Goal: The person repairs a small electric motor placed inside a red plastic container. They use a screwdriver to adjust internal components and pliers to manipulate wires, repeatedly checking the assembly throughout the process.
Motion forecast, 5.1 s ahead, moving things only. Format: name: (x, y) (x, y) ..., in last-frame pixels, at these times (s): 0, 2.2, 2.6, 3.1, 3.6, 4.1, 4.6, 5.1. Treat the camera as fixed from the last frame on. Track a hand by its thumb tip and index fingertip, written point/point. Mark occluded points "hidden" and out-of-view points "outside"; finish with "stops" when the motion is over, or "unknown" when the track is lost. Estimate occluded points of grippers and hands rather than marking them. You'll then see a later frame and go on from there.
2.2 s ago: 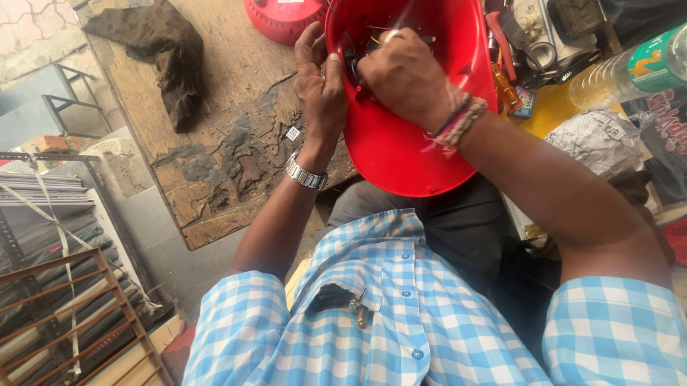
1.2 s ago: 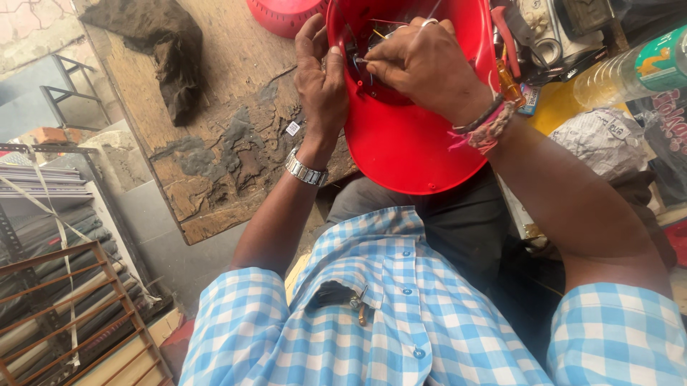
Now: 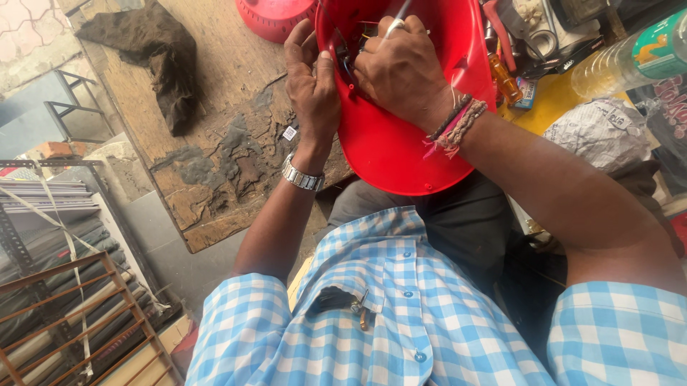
red plastic housing with wired motor: (403, 84) (416, 68) (416, 73) (411, 73) (411, 73) (412, 75) stops
red-handled pliers: (496, 26) (496, 26) (496, 26) (496, 26) (494, 11) (494, 11) (558, 34) (436, 148)
amber-handled screwdriver: (503, 80) (503, 80) (503, 80) (493, 51) hidden hidden hidden hidden
left hand: (322, 53)/(304, 21) (391, 35)/(399, 24) (389, 39)/(397, 25) (389, 40)/(398, 22) (392, 39)/(395, 23) (386, 34)/(389, 15) (393, 42)/(398, 29) (392, 52)/(400, 38)
right hand: (351, 68)/(375, 74) (517, 29)/(522, 26) (505, 52)/(515, 42) (482, 60)/(490, 53) (483, 40)/(491, 20) (481, 36)/(493, 32) (559, 70)/(543, 43) (466, 164)/(414, 157)

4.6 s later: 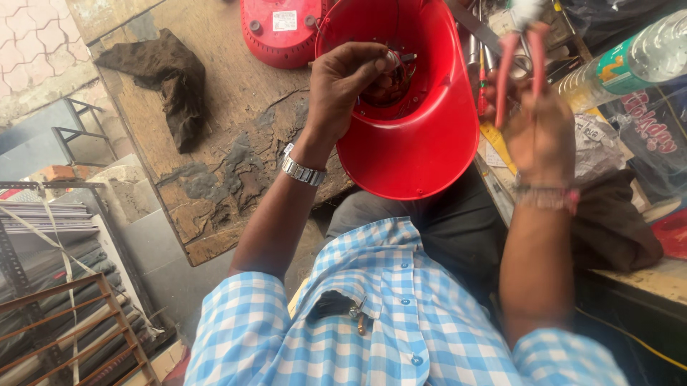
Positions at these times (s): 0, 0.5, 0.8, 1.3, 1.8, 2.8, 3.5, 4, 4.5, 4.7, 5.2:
red-handled pliers: (523, 51) (415, 150) (389, 143) (385, 137) (383, 137) (372, 146) (384, 143) (389, 140) (386, 143) (387, 142) (474, 151)
left hand: (379, 62)/(384, 50) (379, 70)/(386, 58) (377, 72)/(388, 58) (379, 73)/(387, 60) (378, 72)/(388, 60) (378, 68)/(389, 59) (377, 73)/(391, 62) (377, 73)/(389, 60) (379, 74)/(391, 63) (379, 74)/(391, 63) (376, 72)/(386, 64)
right hand: (530, 83)/(515, 60) (450, 168)/(402, 163) (424, 157)/(372, 156) (415, 154)/(372, 157) (407, 156)/(370, 160) (403, 167)/(355, 163) (415, 162)/(373, 162) (418, 158)/(385, 169) (407, 161)/(384, 169) (408, 162)/(382, 171) (488, 197)/(447, 163)

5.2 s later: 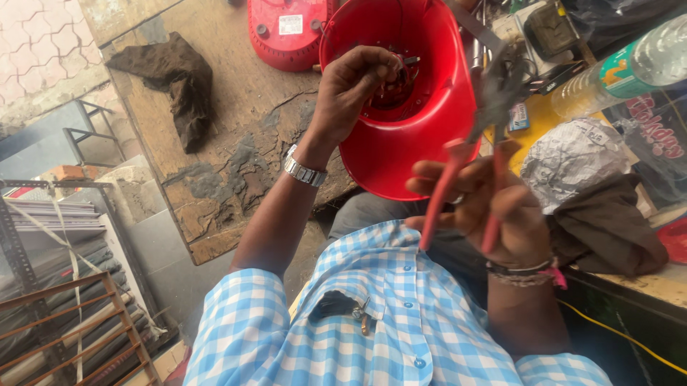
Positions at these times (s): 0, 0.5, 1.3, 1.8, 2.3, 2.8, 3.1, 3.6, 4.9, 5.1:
red-handled pliers: (480, 150) (538, 94) (483, 75) stops
left hand: (383, 72)/(392, 64) (379, 68)/(387, 49) (372, 75)/(371, 69) (330, 77)/(308, 46) (329, 84)/(315, 56) (330, 84)/(315, 56) (330, 84)/(317, 57) (327, 83)/(317, 57) (327, 78)/(313, 50) (338, 75)/(338, 64)
right hand: (494, 197)/(452, 162) (515, 119)/(524, 108) (390, 81)/(378, 69) (366, 94)/(374, 90) (361, 89)/(373, 89) (358, 92)/(371, 91) (359, 90)/(371, 89) (352, 94)/(363, 90) (356, 92)/(366, 90) (367, 77)/(375, 76)

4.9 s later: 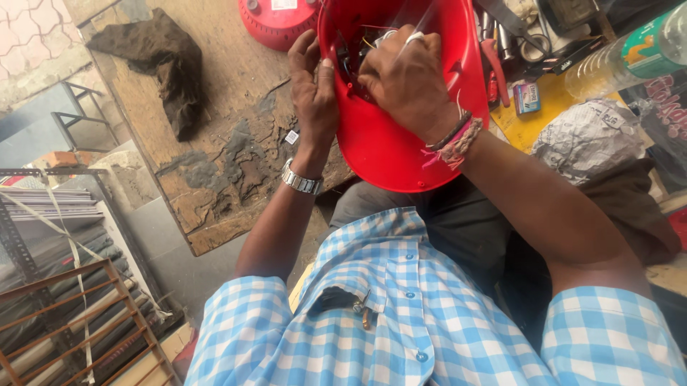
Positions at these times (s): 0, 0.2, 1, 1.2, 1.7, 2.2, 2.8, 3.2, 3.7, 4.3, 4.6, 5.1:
red-handled pliers: (493, 56) (493, 56) (493, 56) (493, 56) (493, 56) (490, 48) (510, 44) (555, 107) (440, 155) (425, 150) stops
left hand: (326, 58)/(310, 27) (338, 54)/(338, 43) (371, 55)/(369, 42) (373, 56)/(375, 43) (361, 30)/(364, 26) (376, 35)/(387, 5) (385, 28)/outside (403, 42)/(414, 26) (403, 57)/(416, 53) (396, 69)/(408, 67) stops
right hand: (358, 74)/(368, 71) (370, 57)/(378, 56) (383, 51)/(377, 49) (387, 46)/(382, 47) (477, 36)/(500, 29) (469, 76)/(483, 72) (533, 54)/(515, 52) (522, 150)/(522, 137) (449, 211)/(420, 173) (438, 198)/(414, 174) (440, 203)/(418, 182) (464, 175)/(425, 189)

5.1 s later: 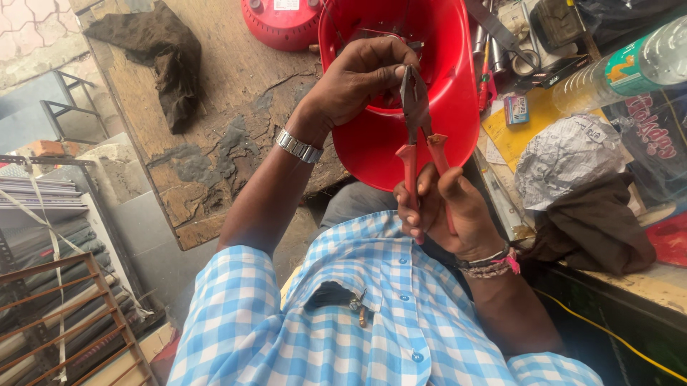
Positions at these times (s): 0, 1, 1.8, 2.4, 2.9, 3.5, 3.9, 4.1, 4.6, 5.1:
red-handled pliers: (422, 148) (523, 131) (496, 76) (486, 56) stops
left hand: (401, 71)/(411, 71) (401, 64)/(411, 55) (372, 75)/(388, 52) (366, 72)/(376, 54) (332, 56)/(321, 27) (325, 62)/(314, 34) (325, 64)/(322, 37) (325, 64)/(326, 37) (322, 65)/(325, 40) (327, 59)/(330, 40)
right hand: (461, 172)/(422, 185) (542, 164)/(492, 126) (459, 41)/(482, 7) (375, 78)/(378, 72) (373, 79)/(383, 78) (357, 71)/(371, 71) (352, 72)/(368, 71) (351, 75)/(365, 73) (346, 74)/(363, 70) (357, 73)/(372, 70)

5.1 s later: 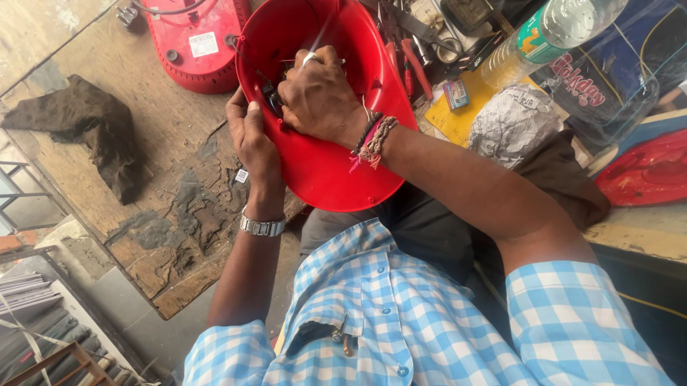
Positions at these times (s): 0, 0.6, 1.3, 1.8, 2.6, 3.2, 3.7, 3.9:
left hand: (251, 103)/(250, 84) (249, 108)/(245, 85) (251, 111)/(233, 84) stops
right hand: (285, 108)/(298, 102) (274, 115)/(289, 109) (277, 117)/(288, 110) (278, 113)/(287, 108) (286, 121)/(296, 114) (281, 120)/(288, 113) (277, 116)/(285, 110) (276, 114)/(286, 107)

